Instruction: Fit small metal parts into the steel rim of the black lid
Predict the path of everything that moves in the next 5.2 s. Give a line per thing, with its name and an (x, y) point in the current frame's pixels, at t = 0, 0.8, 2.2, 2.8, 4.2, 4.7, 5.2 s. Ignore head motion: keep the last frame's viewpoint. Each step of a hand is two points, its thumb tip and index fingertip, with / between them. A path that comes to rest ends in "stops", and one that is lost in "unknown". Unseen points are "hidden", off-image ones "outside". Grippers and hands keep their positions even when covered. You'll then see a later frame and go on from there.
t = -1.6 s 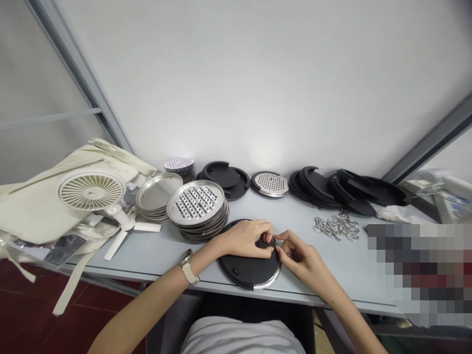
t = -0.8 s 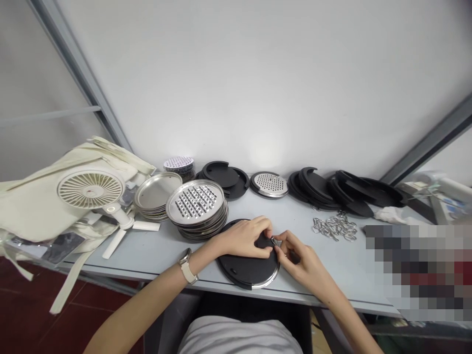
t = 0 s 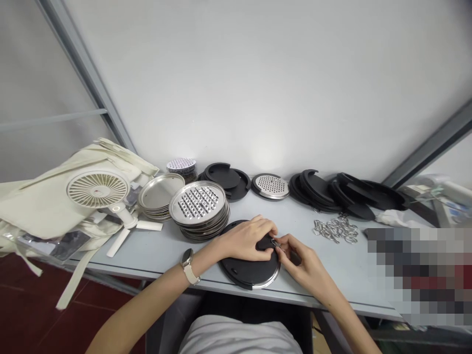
right hand: (277, 248)/(278, 250) (277, 248)/(283, 254) (278, 245)/(289, 262) (277, 244)/(288, 260) stops

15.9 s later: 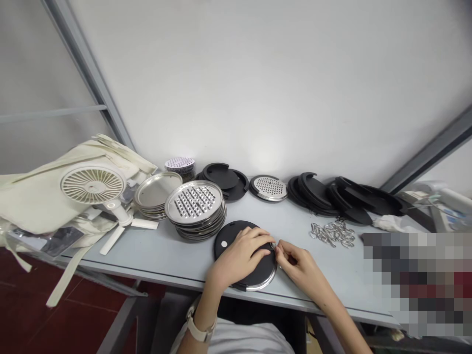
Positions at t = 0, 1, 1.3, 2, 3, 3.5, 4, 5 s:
left hand: (268, 250)/(279, 243) (272, 251)/(282, 247) (272, 251)/(284, 249) (273, 253)/(284, 252) (272, 253)/(286, 253) (273, 255)/(283, 245) (272, 253)/(283, 250) (272, 253)/(284, 251)

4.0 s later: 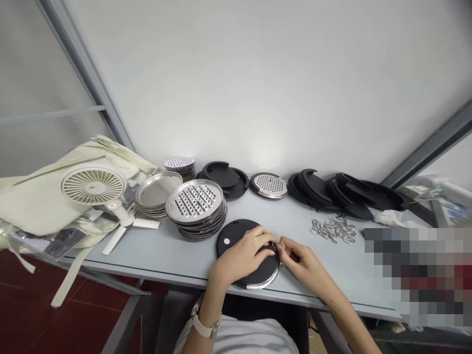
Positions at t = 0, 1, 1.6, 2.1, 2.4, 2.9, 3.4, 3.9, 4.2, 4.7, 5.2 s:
left hand: (273, 250)/(285, 246) (273, 250)/(286, 248) (272, 250)/(284, 247) (273, 248)/(285, 249) (274, 249)/(281, 239) (276, 249)/(287, 235) (275, 249)/(288, 238) stops

